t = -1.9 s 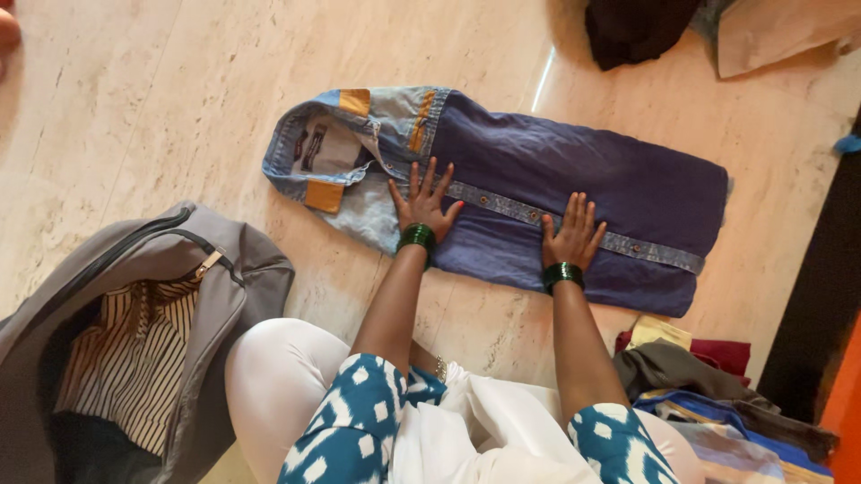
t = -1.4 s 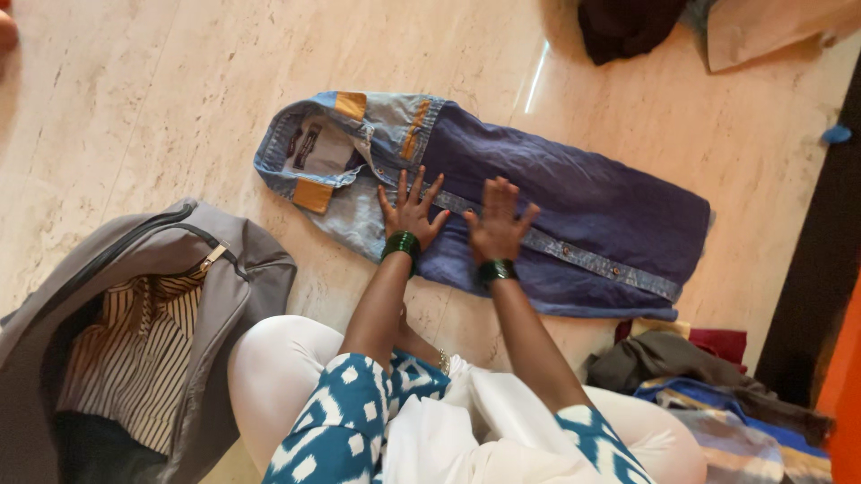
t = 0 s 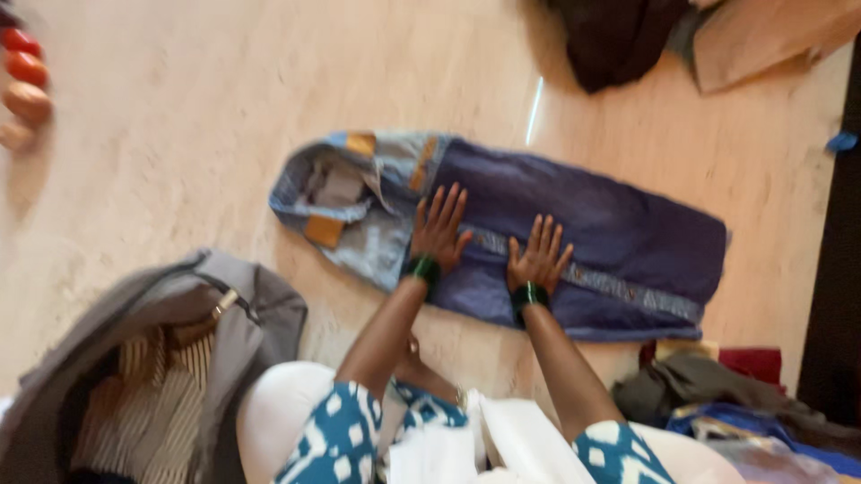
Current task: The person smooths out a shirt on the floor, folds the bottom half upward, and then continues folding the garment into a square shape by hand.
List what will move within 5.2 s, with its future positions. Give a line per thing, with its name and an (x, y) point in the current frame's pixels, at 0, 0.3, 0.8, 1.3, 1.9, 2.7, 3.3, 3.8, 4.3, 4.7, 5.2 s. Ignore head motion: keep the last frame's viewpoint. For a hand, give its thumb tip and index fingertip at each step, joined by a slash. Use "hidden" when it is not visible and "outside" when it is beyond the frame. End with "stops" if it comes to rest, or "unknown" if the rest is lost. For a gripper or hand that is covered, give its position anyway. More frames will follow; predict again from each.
navy and light blue denim shirt: (500, 235) (500, 235) (500, 235) (500, 235) (499, 227) (503, 232) (508, 226) (516, 225) (503, 226) (494, 212) (498, 218)
left hand: (471, 231)/(462, 192) (482, 186)/(465, 147) (473, 186)/(454, 149) (453, 170)/(427, 128) (371, 136)/(382, 120) (373, 130)/(382, 128) (371, 125)/(378, 107) (342, 220)/(335, 217) (341, 214)/(338, 206) (362, 214)/(361, 197) (352, 228)/(334, 223)
right hand: (513, 242)/(542, 219) (513, 246)/(540, 222) (516, 246)/(541, 221) (518, 248)/(542, 222) (523, 246)/(548, 221) (523, 250)/(547, 224) (522, 248)/(546, 222) (517, 242)/(540, 218) (351, 211)/(369, 192) (364, 169)/(362, 167) (404, 220)/(418, 194)

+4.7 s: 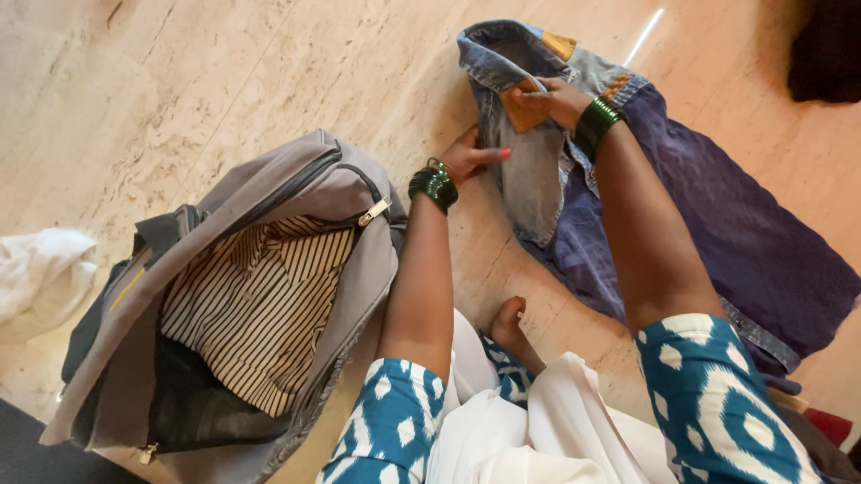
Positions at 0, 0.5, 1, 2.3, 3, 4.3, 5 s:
navy and light blue denim shirt: (662, 204) (637, 205) (632, 223) (634, 227) (651, 244) (663, 224) (663, 224)
left hand: (502, 150)/(498, 128) (467, 156)/(444, 143) (461, 177)/(452, 164) (461, 184)/(430, 161) (550, 275)/(557, 239) (569, 226)/(589, 193) (553, 214)/(561, 174)
right hand: (518, 97)/(511, 93) (558, 176)/(582, 152) (520, 237)/(528, 215) (654, 275)/(694, 260) (599, 293)/(609, 286) (628, 265)/(661, 254) (706, 305)/(738, 292)

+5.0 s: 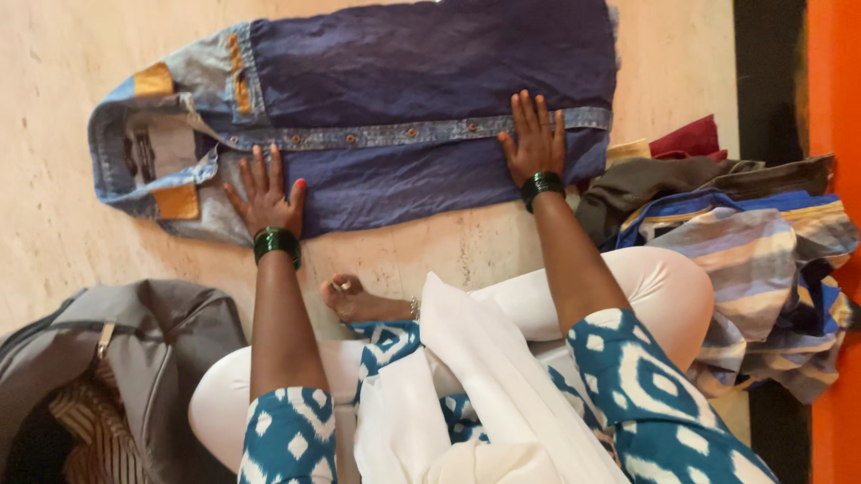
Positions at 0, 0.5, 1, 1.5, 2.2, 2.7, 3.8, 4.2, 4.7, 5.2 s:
navy and light blue denim shirt: (370, 118) (370, 118) (370, 118) (370, 118) (370, 118) (370, 118) (356, 97) (349, 90) (325, 103) (361, 92)
left hand: (304, 181)/(272, 146) (311, 191)/(277, 161) (317, 190)/(286, 160) (307, 186)/(280, 152) (268, 120)/(254, 102) (530, 18)/outside (528, 36)/(528, 37) (524, 29)/(509, 34) (498, 40)/(489, 41) (516, 14)/outside
right hand: (499, 132)/(516, 96) (500, 126)/(515, 88) (556, 75)/(611, 70) (517, 86)/(588, 75) (506, 148)/(543, 137) (492, 124)/(541, 106) (507, 119)/(522, 104) (500, 129)/(510, 108) (495, 136)/(493, 129) (507, 140)/(532, 137)

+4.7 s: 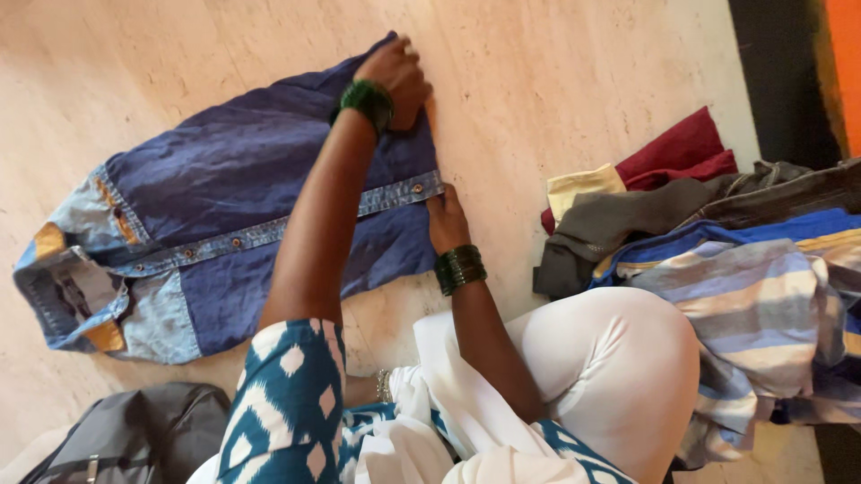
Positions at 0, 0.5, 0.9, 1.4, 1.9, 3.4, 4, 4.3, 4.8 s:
navy and light blue denim shirt: (245, 218) (250, 218) (254, 241) stops
left hand: (412, 95)/(404, 99) (404, 78)/(410, 38) (387, 184)/(364, 148) (411, 187)/(390, 153) (407, 182)/(370, 147) (285, 272)/(248, 247) (297, 262)/(263, 233) (307, 256)/(275, 226) (303, 255)/(269, 227)
right hand: (431, 198)/(433, 187) (425, 215)/(460, 199) (376, 195)/(387, 158) (353, 130)/(363, 76) (386, 122)/(401, 77) (306, 231)/(306, 190) (336, 239)/(333, 198) (346, 249)/(353, 200) (336, 254)/(341, 191)

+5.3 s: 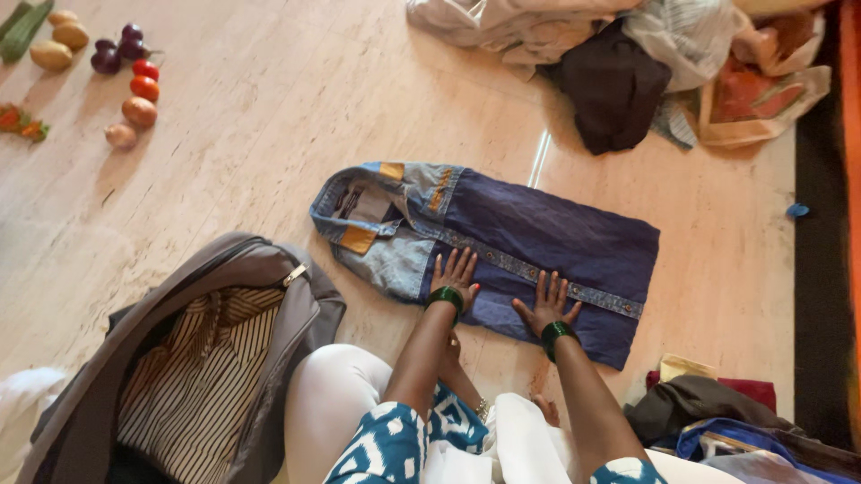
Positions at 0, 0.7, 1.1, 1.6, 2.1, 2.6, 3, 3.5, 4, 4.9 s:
navy and light blue denim shirt: (492, 258) (492, 258) (492, 258) (492, 258) (492, 258) (485, 266) (492, 270) (619, 309) (641, 310) (602, 293)
left hand: (478, 285)/(474, 253) (477, 283)/(473, 250) (482, 278)/(483, 246) (496, 278)/(495, 244) (503, 283)/(505, 249) (504, 287)/(506, 254) (482, 259)/(470, 232) (587, 320)/(567, 289) (628, 307)/(609, 285) (574, 254)/(582, 247)
right hand: (509, 300)/(543, 269) (509, 298)/(542, 269) (529, 289)/(553, 273) (526, 279)/(550, 257) (546, 295)/(574, 270) (627, 320)/(643, 323) (637, 319)/(644, 320) (779, 326)/(793, 328) (716, 309)/(724, 302) (617, 379)/(596, 379)

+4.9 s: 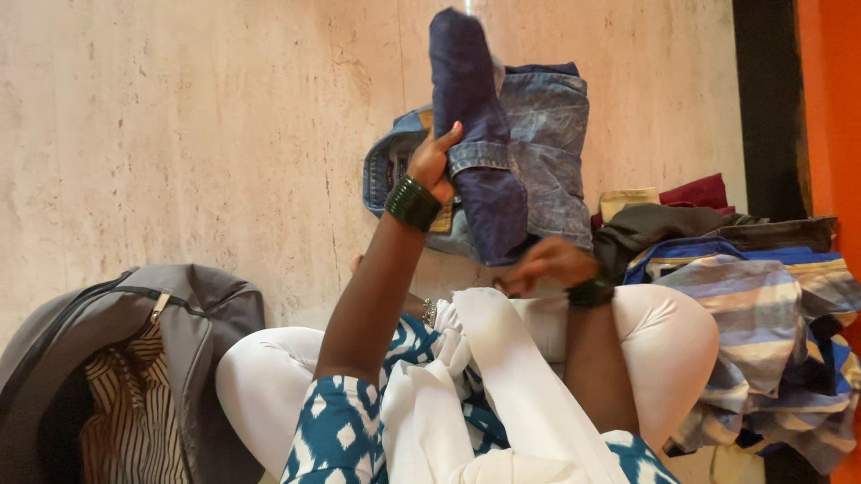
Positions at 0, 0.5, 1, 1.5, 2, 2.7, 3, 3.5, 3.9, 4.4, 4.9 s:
navy and light blue denim shirt: (500, 159) (500, 153) (452, 144) (433, 147) (424, 154) (431, 154) (425, 142) (425, 142) (425, 142) (420, 143) (417, 143)
left hand: (459, 121)/(470, 106) (453, 102)/(474, 96) (294, 117)/(330, 121) (257, 165)/(275, 161) (240, 173)/(246, 162) (288, 186)/(234, 172) (321, 195)/(287, 163) (324, 193)/(296, 163) (323, 187)/(298, 155) (321, 185)/(297, 159) (448, 171)/(443, 140)
right hand: (545, 246)/(523, 255) (460, 211)/(448, 212) (547, 146)/(535, 143) (593, 145)/(583, 142) (582, 150)/(575, 146) (614, 177)/(629, 166) (548, 156)/(575, 124) (531, 154)/(548, 123) (545, 160)/(562, 128) (587, 155)/(590, 145) (585, 136)/(611, 112)

